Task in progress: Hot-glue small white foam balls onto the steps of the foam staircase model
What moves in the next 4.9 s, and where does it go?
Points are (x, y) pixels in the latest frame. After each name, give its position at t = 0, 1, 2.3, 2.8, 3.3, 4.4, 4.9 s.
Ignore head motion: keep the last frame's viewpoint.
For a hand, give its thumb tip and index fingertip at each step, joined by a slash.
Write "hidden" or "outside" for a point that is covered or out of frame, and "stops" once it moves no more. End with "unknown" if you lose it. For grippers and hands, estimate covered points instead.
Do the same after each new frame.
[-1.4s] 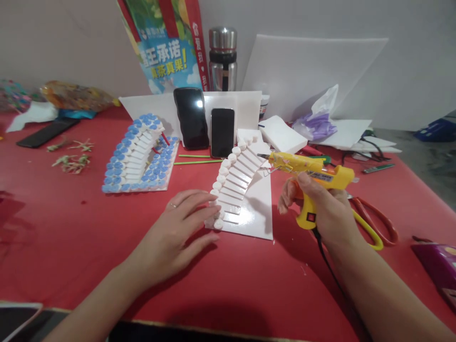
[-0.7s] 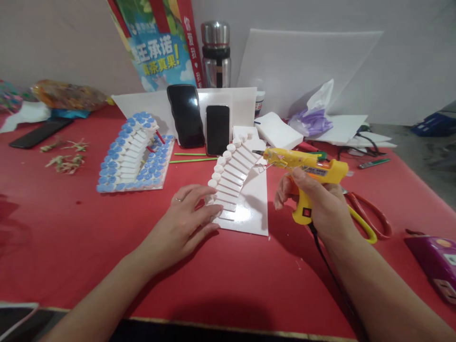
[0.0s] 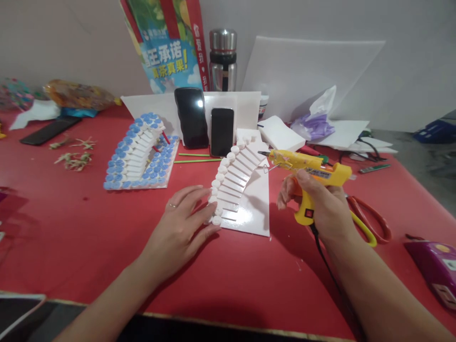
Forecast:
yellow hot glue gun: (311, 173) (375, 154) (309, 178) (292, 187) (288, 188) (288, 188) (303, 179)
small white foam ball: hidden (300, 179) (230, 169) (229, 171) (229, 171) (227, 169) (228, 172)
left hand: (216, 223)/(218, 208) (234, 219)/(244, 214) (231, 173)/(232, 164) (230, 174)/(229, 165) (231, 175)/(229, 166) (230, 173)/(226, 165) (233, 178)/(232, 167)
right hand: (297, 171)/(291, 190) (365, 142)/(345, 164) (295, 180)/(282, 199) (276, 192)/(276, 217) (272, 192)/(276, 218) (270, 191)/(273, 214) (290, 182)/(287, 212)

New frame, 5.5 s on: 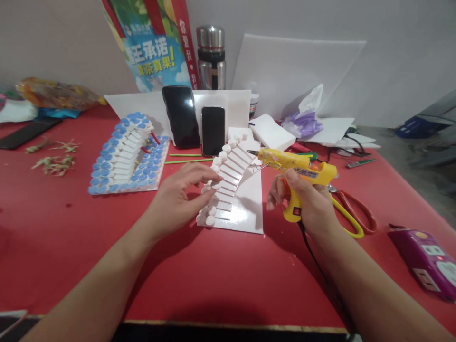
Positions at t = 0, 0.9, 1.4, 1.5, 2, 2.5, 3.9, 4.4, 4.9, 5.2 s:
yellow hot glue gun: (298, 170) (301, 169) (301, 169) (302, 169) (302, 169) (302, 169) (315, 179) stops
small white foam ball: (216, 185) (217, 201) (217, 201) (217, 201) (217, 203) hidden (207, 196) stops
left hand: (217, 189)/(223, 181) (216, 202)/(222, 202) (215, 202)/(221, 201) (216, 204)/(221, 201) (219, 199)/(216, 203) (216, 199)/(219, 205) (198, 181)/(199, 179) (203, 188)/(201, 185) (203, 190)/(205, 185) (205, 192)/(206, 185)
right hand: (286, 170)/(284, 197) (287, 169)/(285, 194) (288, 170)/(285, 194) (289, 169)/(285, 192) (289, 169)/(284, 187) (288, 170)/(285, 193) (298, 179)/(306, 194) (234, 204)/(226, 196) (215, 206)/(210, 204) (215, 206)/(212, 203)

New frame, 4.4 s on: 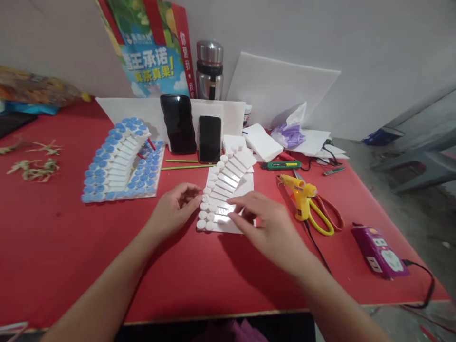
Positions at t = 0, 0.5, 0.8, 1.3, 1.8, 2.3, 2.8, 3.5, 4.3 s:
left hand: (204, 196)/(201, 193) (204, 198)/(204, 193) (206, 200)/(206, 193) (205, 199)/(206, 193) (203, 200)/(205, 192) (204, 199)/(205, 191) (217, 203)/(204, 188) (192, 174)/(202, 184) (211, 196)/(204, 194)
right hand: (236, 213)/(229, 206) (215, 212)/(210, 211) (214, 212)/(212, 209) (215, 210)/(212, 207) (215, 209)/(211, 207) (218, 207)/(214, 205) (252, 198)/(246, 198) (259, 193)/(259, 187) (262, 189)/(257, 189)

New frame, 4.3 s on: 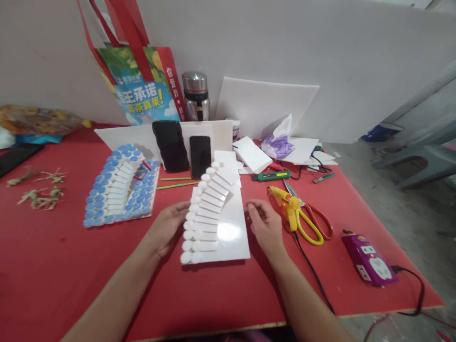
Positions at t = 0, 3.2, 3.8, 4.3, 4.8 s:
white foam staircase model: (212, 213) (202, 237) (203, 234) (190, 234) (165, 247)
left hand: (201, 217)/(195, 214) (197, 236)/(197, 227) (195, 233)/(198, 221) (181, 232)/(185, 216) (154, 232)/(159, 222)
right hand: (250, 205)/(247, 204) (218, 250)/(226, 226) (237, 232)/(231, 237) unknown

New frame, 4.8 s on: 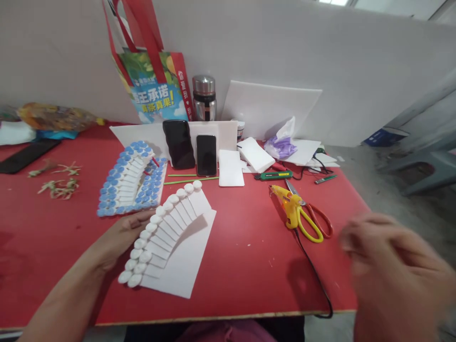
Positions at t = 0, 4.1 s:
white foam staircase model: (171, 237) (147, 190)
left hand: (163, 221)/(166, 214) (99, 196)/(102, 196)
right hand: (370, 230)/(369, 247) (180, 210)/(180, 212)

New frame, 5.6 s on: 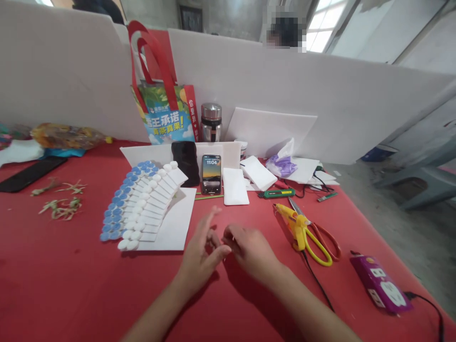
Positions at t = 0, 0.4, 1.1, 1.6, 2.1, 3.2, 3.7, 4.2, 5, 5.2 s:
left hand: (230, 244)/(227, 219) (240, 256)/(245, 267) (219, 237)/(244, 237) (195, 232)/(225, 222) (193, 237)/(222, 229) (191, 260)/(215, 257) (199, 270)/(208, 265) (222, 275)/(230, 285) (233, 299)/(229, 313) (248, 309)/(237, 324)
right hand: (230, 239)/(224, 237) (246, 268)/(236, 255) (242, 266)/(234, 261) (267, 248)/(265, 259) (263, 249)/(260, 266) (228, 262)/(229, 272) (222, 282)/(225, 241) (235, 306)/(240, 253) (268, 271)/(272, 235) (246, 265)/(263, 231)

